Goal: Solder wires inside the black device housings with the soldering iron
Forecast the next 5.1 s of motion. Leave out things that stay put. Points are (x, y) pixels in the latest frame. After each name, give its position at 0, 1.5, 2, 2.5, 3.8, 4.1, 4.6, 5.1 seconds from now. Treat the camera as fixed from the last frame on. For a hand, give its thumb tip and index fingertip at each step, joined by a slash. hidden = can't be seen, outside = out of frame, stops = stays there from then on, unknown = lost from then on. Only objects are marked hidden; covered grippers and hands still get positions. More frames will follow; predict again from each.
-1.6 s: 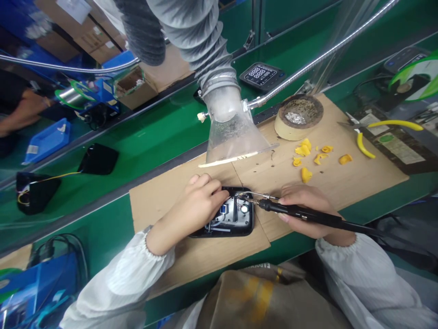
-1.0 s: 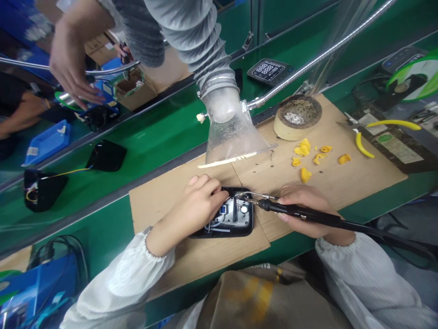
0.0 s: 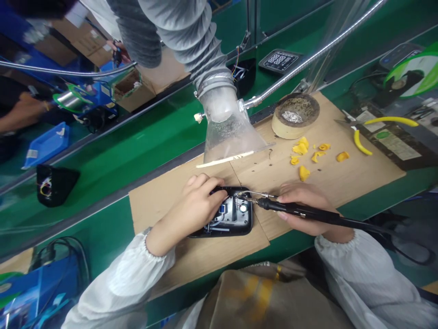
black soldering iron: (298, 210) (336, 156) (343, 148) (352, 144) hidden (380, 148) (401, 199) hidden
black device housing with wires: (224, 212) (138, 256) (82, 163) (119, 145) stops
left hand: (223, 197)/(226, 196) (174, 218)/(171, 215) (171, 137)/(170, 137) (194, 141)/(192, 138) (158, 148)/(169, 156) (159, 149)/(168, 156) (160, 146)/(173, 156) (161, 145)/(174, 158)
right hand: (280, 212)/(277, 206) (323, 144)/(327, 130) (332, 142)/(334, 130) (331, 142)/(346, 125) unknown

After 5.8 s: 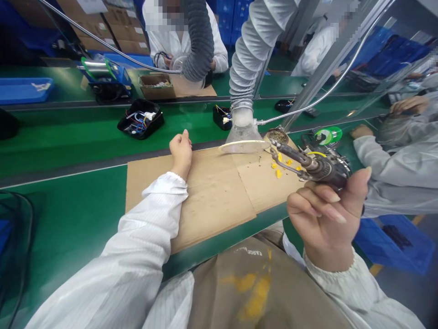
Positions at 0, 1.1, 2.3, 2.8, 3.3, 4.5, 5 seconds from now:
black soldering iron: (322, 170) (318, 172) hidden hidden (298, 161) (249, 192) (247, 192)
yellow-handled cutting pliers: (315, 154) (315, 154) (315, 154) (315, 154) (315, 154) (309, 165) (306, 156)
left hand: (185, 130)/(188, 144) (185, 131)/(189, 145) (192, 133)/(192, 136) (184, 118)/(182, 116) (192, 126)/(193, 133) (262, 195)/(255, 196) (258, 193)/(253, 197)
right hand: (380, 168)/(339, 204) (353, 167)/(327, 169) unknown

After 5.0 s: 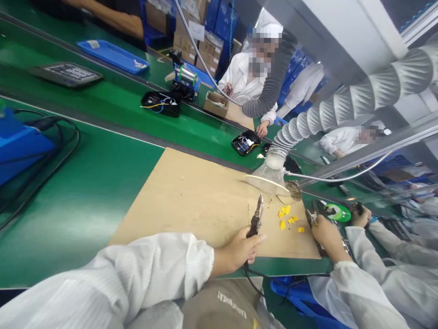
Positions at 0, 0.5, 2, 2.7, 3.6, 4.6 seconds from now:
yellow-handled cutting pliers: (311, 219) (302, 233) (285, 222) (300, 221) (310, 228) (320, 228)
left hand: (266, 235)/(256, 236) (262, 244)/(254, 246) (268, 240)/(255, 246) (262, 242)/(254, 244) stops
right hand: (312, 221)/(312, 221) (302, 231)/(300, 215) (281, 223)/(286, 222) (280, 240)/(278, 244) (319, 232)/(316, 231) (311, 236)/(310, 237)

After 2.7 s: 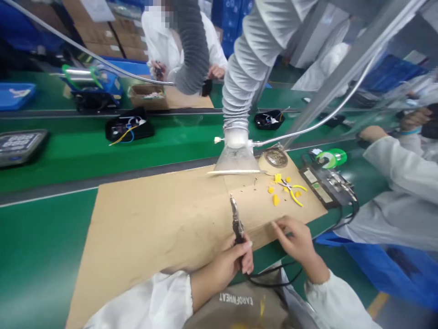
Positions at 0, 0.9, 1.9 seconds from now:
yellow-handled cutting pliers: (293, 191) (309, 190) (318, 187)
right hand: (276, 222)/(277, 225) (320, 189)/(317, 189) (310, 202)/(310, 202)

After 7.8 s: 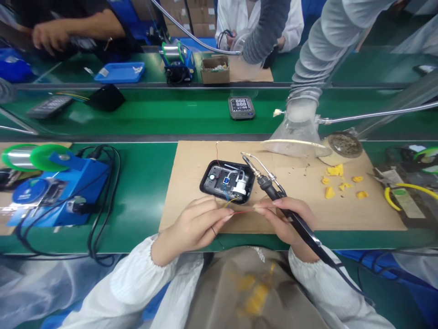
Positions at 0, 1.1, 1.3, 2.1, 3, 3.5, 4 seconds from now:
black soldering iron: (282, 203) (277, 207) (271, 201) (257, 196) (258, 200) (264, 203) (300, 217)
black device housing with wires: (227, 181) (238, 184) (240, 184) (236, 209) (236, 210) (238, 209) (240, 208)
left hand: (224, 217)/(233, 214) (217, 191)/(221, 192) (228, 198)/(232, 199) (224, 219)/(232, 220) (226, 193)/(227, 198) (226, 193)/(223, 201) (225, 195)/(221, 203)
right hand: (259, 211)/(271, 206) (259, 206)/(263, 199) (255, 200)/(258, 188) (245, 204)/(247, 186) (247, 209)/(248, 192) (256, 210)/(258, 196) (300, 234)/(289, 215)

